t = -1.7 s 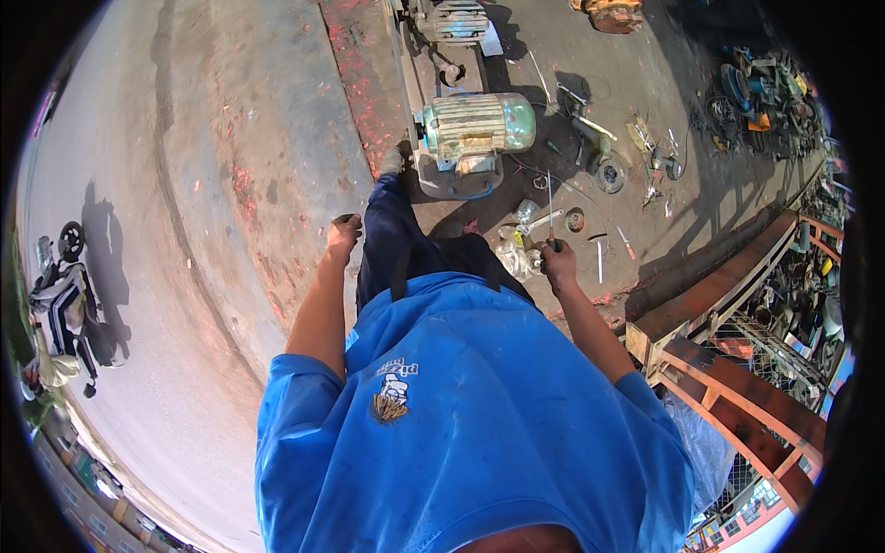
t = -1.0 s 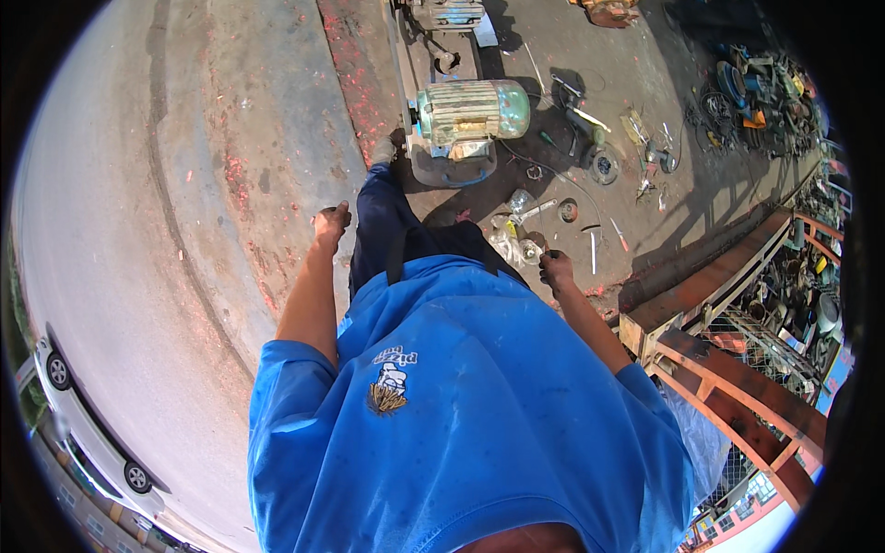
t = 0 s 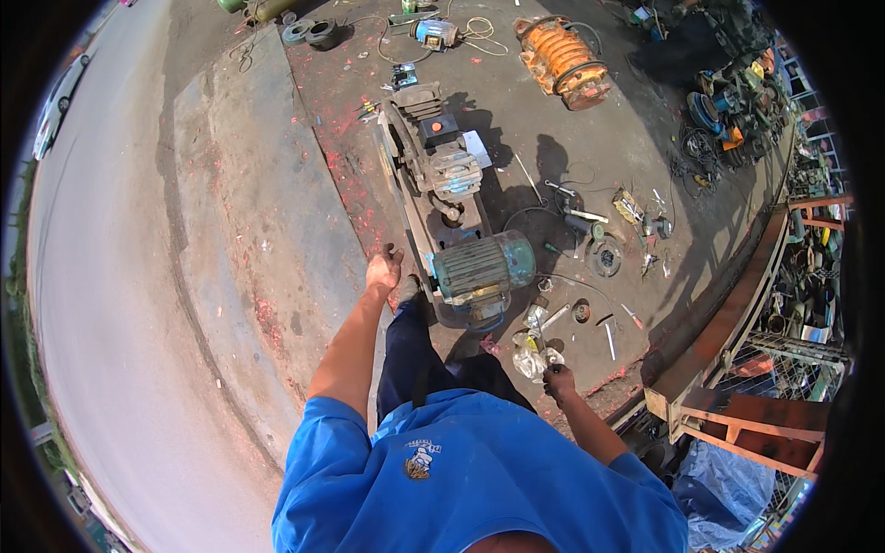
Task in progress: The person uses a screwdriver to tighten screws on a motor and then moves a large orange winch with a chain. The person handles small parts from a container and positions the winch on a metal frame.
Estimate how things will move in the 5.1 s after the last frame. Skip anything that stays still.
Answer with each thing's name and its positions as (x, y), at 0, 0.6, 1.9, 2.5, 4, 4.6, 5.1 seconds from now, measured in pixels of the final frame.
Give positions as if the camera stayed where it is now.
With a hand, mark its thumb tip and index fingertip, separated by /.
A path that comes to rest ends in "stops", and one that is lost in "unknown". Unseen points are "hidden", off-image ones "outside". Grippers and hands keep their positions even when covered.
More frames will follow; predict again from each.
long screwdriver with dark handle: (548, 355) (520, 349) (571, 431) (549, 447) (619, 394) (685, 335) (705, 357)
left hand: (401, 254)/(391, 250) (392, 126)/(381, 136) unknown
right hand: (545, 376)/(545, 375) (512, 367)/(513, 372) (559, 439)/(556, 441) (534, 454)/(532, 454) (620, 407)/(615, 404) (680, 357)/(676, 356) (701, 362)/(699, 361)

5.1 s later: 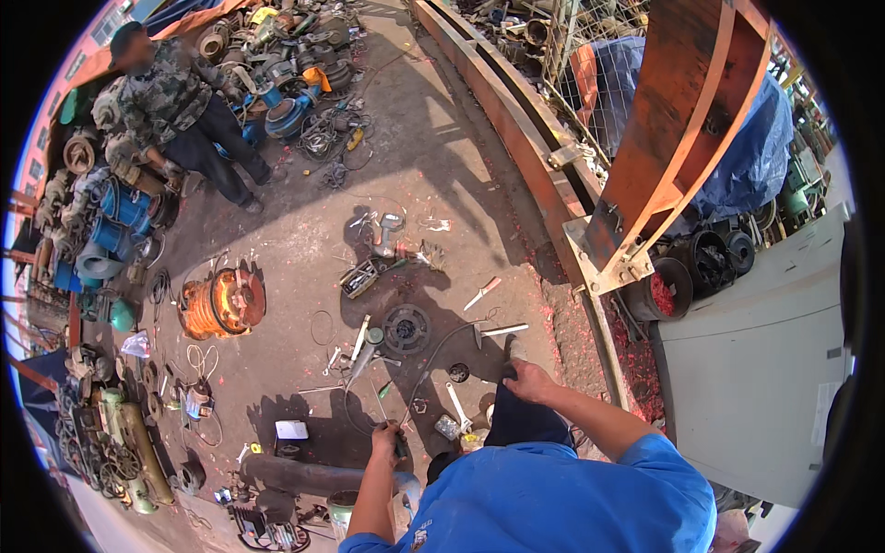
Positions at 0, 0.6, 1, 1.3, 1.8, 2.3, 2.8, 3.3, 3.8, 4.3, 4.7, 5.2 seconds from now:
long screwdriver with dark handle: (507, 355) (562, 249) (533, 217) (516, 173) hidden hidden hidden hidden hidden hidden hidden hidden
dirty yellow hoist remote control: (564, 155) (564, 155) (564, 155) (564, 155) (564, 155) (565, 152) (571, 184) (523, 111) (384, 36) (357, 26) (351, 26) (342, 17)
left hand: (398, 426)/(399, 426) (436, 389)/(431, 389) (439, 387)/(427, 404) (420, 278)/(410, 289) (350, 57)/(328, 63) (368, 6)/(345, 3) (367, 15)/(345, 9) (406, 45)/(391, 49) (363, 10)/(359, 22) (342, 8)/(342, 17) (328, 3)/(327, 13) (313, 57)/(318, 59)
right hand: (504, 385)/(510, 369) (562, 257)/(559, 251) (532, 227)/(531, 225) (516, 177)/(521, 179) (555, 142)/(562, 146) (551, 126)/(552, 137) (556, 166)/(559, 169) (509, 89)/(514, 96) (391, 18)/(376, 7) (350, 4)/(350, 13) outside/(346, 6) outside/(332, 6)

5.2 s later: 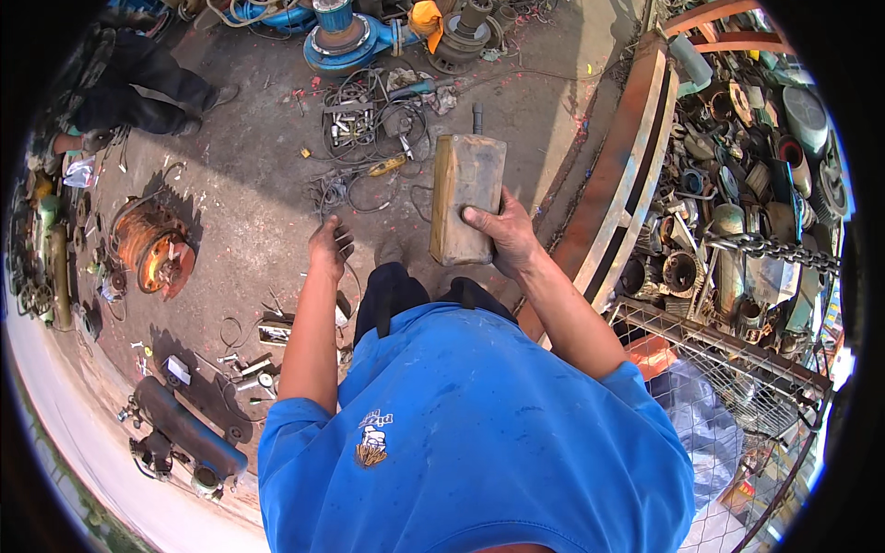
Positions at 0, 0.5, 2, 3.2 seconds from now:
dirty yellow hoist remote control: (467, 199) (513, 159) (562, 290) (573, 384)
left hand: (334, 219)/(341, 225) (315, 279)/(317, 281) (405, 254)/(399, 257) (767, 255)/(778, 214)
right hand: (467, 215)/(470, 182) (517, 149)/(523, 138) (588, 297)/(578, 284) (602, 390)/(599, 382)

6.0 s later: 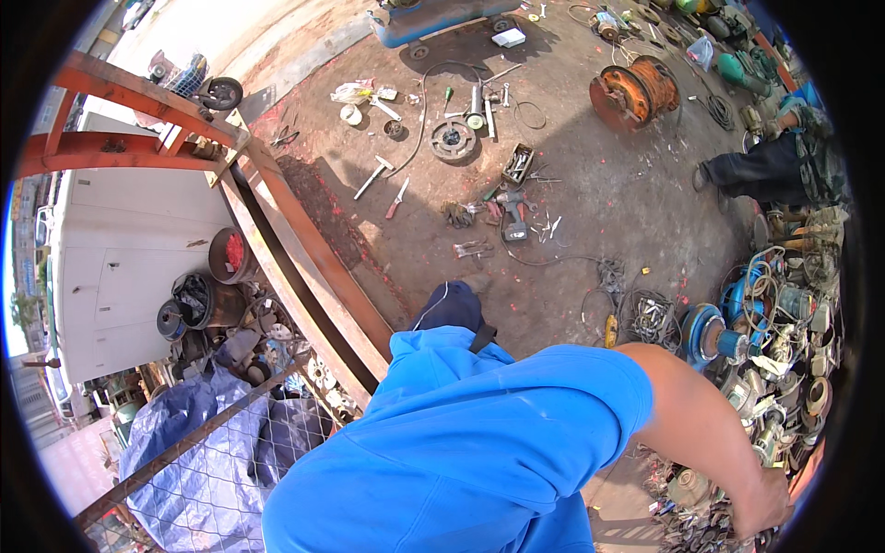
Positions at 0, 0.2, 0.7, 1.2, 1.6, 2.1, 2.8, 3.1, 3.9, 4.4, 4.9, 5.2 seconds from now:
dirty yellow hoist remote control: hidden hidden hidden (584, 345) (595, 339) (644, 337) (763, 322) (735, 268) (727, 151) (714, 101) (707, 59) (706, 50)
two-leg lifting chain with hooks: hidden hidden hidden hidden (742, 136) (715, 44) outside outside outside outside outside outside
right hand: (581, 405)/(590, 395) (582, 401)/(591, 390) (587, 374)/(598, 362) (582, 348)/(593, 336) (592, 343)/(600, 336) (654, 338)/(646, 340) (768, 323)/(763, 328) (741, 269)/(736, 273) (731, 148)/(728, 158) (718, 96)/(715, 108) (710, 57)/(708, 65) (710, 46)/(708, 56)

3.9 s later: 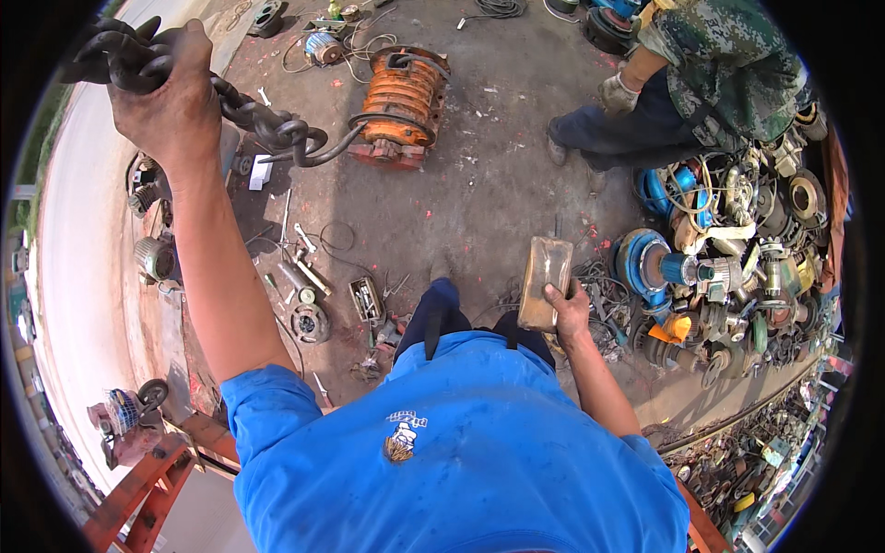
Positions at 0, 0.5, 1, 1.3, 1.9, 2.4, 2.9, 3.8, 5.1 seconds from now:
dirty yellow hoist remote control: (546, 283) (487, 194) (437, 59) (428, 29) (355, 1) outside outside outside (319, 16)
two-leg lifting chain with hooks: (207, 90) outside outside outside outside outside outside outside outside
left hand: (204, 27)/(171, 28) outside outside outside outside outside outside outside (406, 10)/(413, 11)
right hand: (548, 292)/(554, 280) (486, 192)/(496, 188) (438, 54)/(446, 62) (427, 20)/(438, 32) outside/(378, 5) outside outside outside (321, 19)/(328, 19)

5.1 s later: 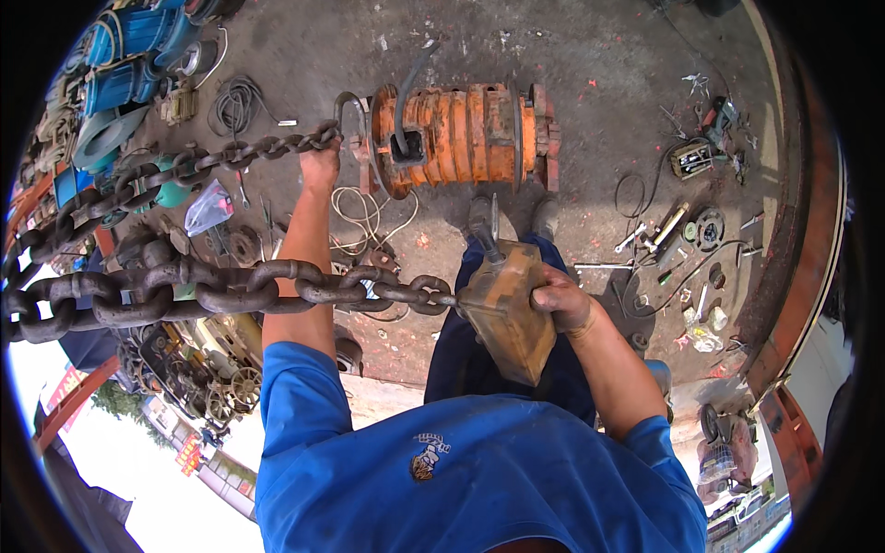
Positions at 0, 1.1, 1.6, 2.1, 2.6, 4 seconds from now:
dirty yellow hoist remote control: (507, 310) (493, 271) (505, 279) (533, 223) (598, 243) (651, 423)
two-leg lifting chain with hooks: (207, 235) (282, 180) (302, 192) (337, 147) (380, 85) (296, 156)
left hand: (339, 140)/(336, 126) (364, 141)/(363, 132) (393, 189)/(386, 178) (517, 219)/(511, 215) (501, 140)/(492, 140) unknown
right hand: (539, 302)/(490, 280) (514, 263)/(486, 251) (524, 268)/(496, 259) (555, 201)/(525, 198) (616, 230)/(591, 227) (685, 417)/(673, 384)

